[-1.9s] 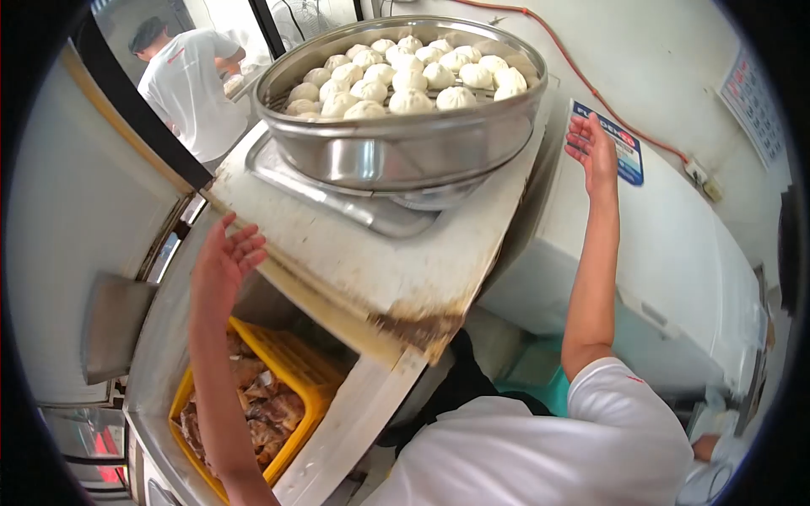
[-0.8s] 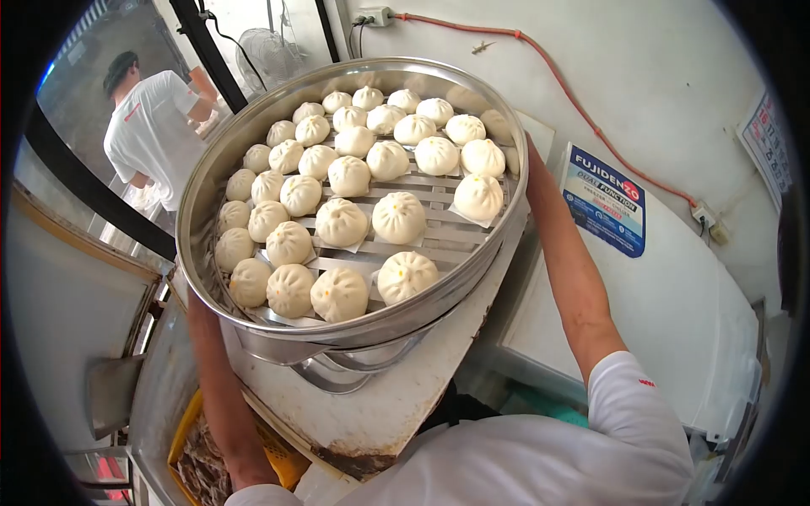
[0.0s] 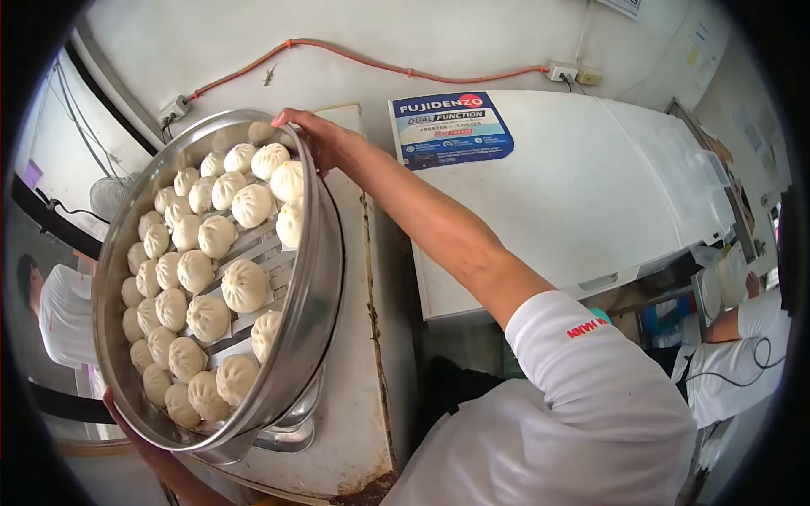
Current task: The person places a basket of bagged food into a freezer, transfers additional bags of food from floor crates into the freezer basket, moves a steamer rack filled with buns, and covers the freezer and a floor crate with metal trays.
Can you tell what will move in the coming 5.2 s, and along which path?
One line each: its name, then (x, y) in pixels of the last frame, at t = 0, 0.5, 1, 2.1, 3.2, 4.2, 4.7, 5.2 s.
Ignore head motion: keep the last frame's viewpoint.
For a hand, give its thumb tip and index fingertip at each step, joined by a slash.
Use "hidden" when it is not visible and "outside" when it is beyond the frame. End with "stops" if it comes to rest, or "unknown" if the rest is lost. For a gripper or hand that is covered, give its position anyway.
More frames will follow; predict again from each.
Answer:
round metal steamer with buns: (215, 281) (282, 326) (543, 206) (542, 232) stops
pair of shiny metal trays: (289, 424) (289, 424) (289, 424) (289, 424) (216, 473) hidden hidden hidden
left hand: (111, 397)/(121, 375) (78, 358)/(87, 336) (394, 141)/(403, 147) (154, 403)/(162, 404) outside unknown
right hand: (275, 125)/(276, 150) (500, 130)/(481, 123) (678, 203)/(661, 192) (390, 254)/(372, 224) (187, 343)/(199, 341) outside outside outside

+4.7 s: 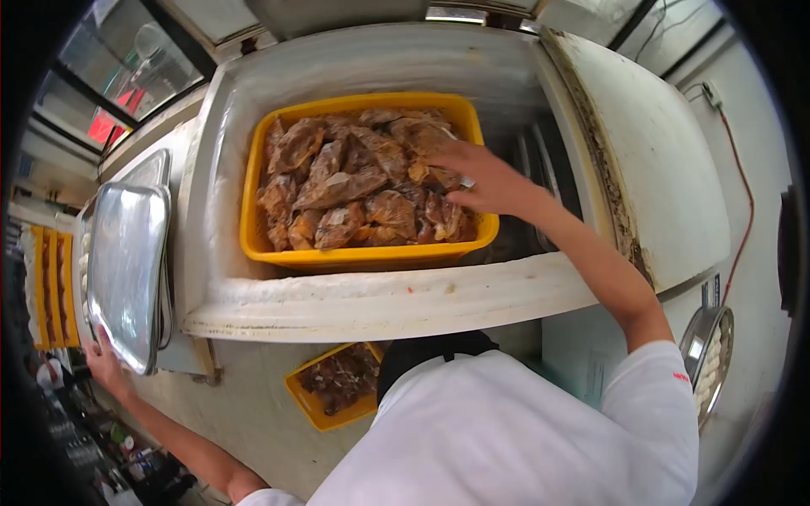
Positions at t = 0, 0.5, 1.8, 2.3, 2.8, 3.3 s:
left hand: (103, 328)/(92, 334) (335, 194)/(339, 152) (365, 227)/(369, 183) (325, 256)/(320, 235) (361, 252)/(364, 233) (459, 252)/(468, 231)
right hand: (454, 198)/(437, 162) (443, 141)/(450, 112) (574, 227)/(554, 173) (622, 194)/(619, 165) (698, 255)/(705, 246) (684, 302)/(694, 296)

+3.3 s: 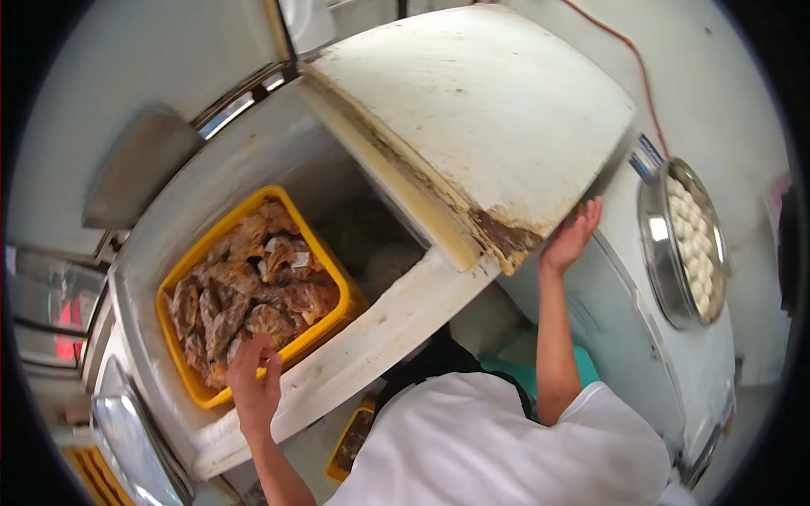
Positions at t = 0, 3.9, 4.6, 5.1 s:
white freezer lid with rusty corner: (481, 120) hidden hidden outside

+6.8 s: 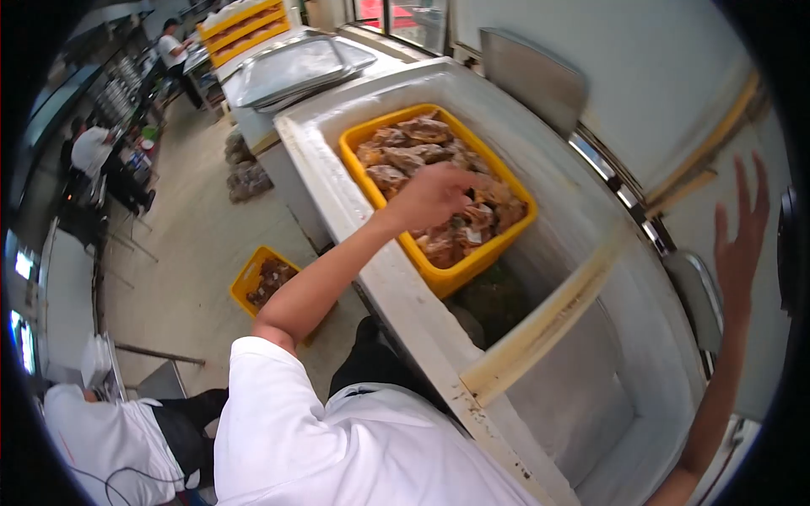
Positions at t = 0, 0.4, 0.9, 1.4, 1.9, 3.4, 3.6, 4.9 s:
pair of shiny metal trays: (291, 68) (291, 68) (296, 75) (295, 73) (262, 94) (241, 274) (254, 277) (221, 223)
white freezer lid with rusty corner: (747, 278) (723, 241) (698, 218) stops
left hand: (466, 199)/(474, 182) (251, 113)/(253, 113) (246, 101)/(248, 100) (243, 91)/(247, 92) (196, 114)/(201, 113) (241, 296)/(237, 290) (252, 299)/(246, 294) (211, 241)/(211, 237)
right hand: (728, 198)/(740, 156) (582, 137)/(569, 94) (340, 69)/(350, 70) (333, 55)/(338, 57) (295, 51)/(297, 52) (349, 316)/(353, 316) (364, 354)/(370, 355) (321, 313)/(324, 312)

